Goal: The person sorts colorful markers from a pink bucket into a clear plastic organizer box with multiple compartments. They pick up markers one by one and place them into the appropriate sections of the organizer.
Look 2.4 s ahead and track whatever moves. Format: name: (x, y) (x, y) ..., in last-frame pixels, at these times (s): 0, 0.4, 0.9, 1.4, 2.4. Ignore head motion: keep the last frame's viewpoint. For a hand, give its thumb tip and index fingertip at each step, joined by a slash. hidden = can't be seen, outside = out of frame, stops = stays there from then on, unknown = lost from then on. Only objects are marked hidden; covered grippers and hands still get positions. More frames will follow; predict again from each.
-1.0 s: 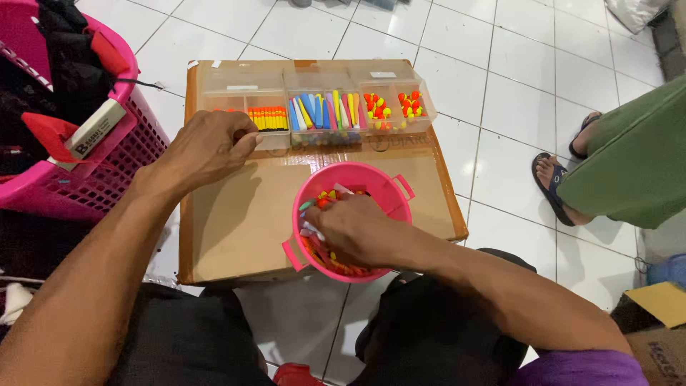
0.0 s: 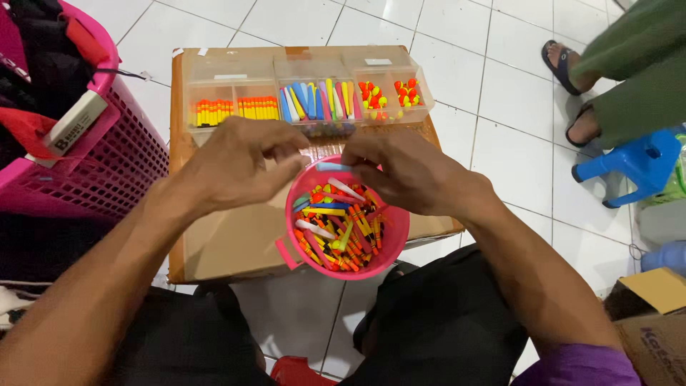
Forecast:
light blue marker: (333, 167) (325, 156) (315, 155) (310, 155) (353, 95)
left hand: (296, 162)/(307, 153) (319, 167)/(332, 161) (319, 158)/(328, 151) (315, 158)/(326, 145) (251, 104)/(256, 90)
right hand: (359, 169)/(354, 175) (339, 168)/(334, 170) (316, 162)/(309, 148) (330, 155)/(325, 152) (357, 111)/(370, 112)

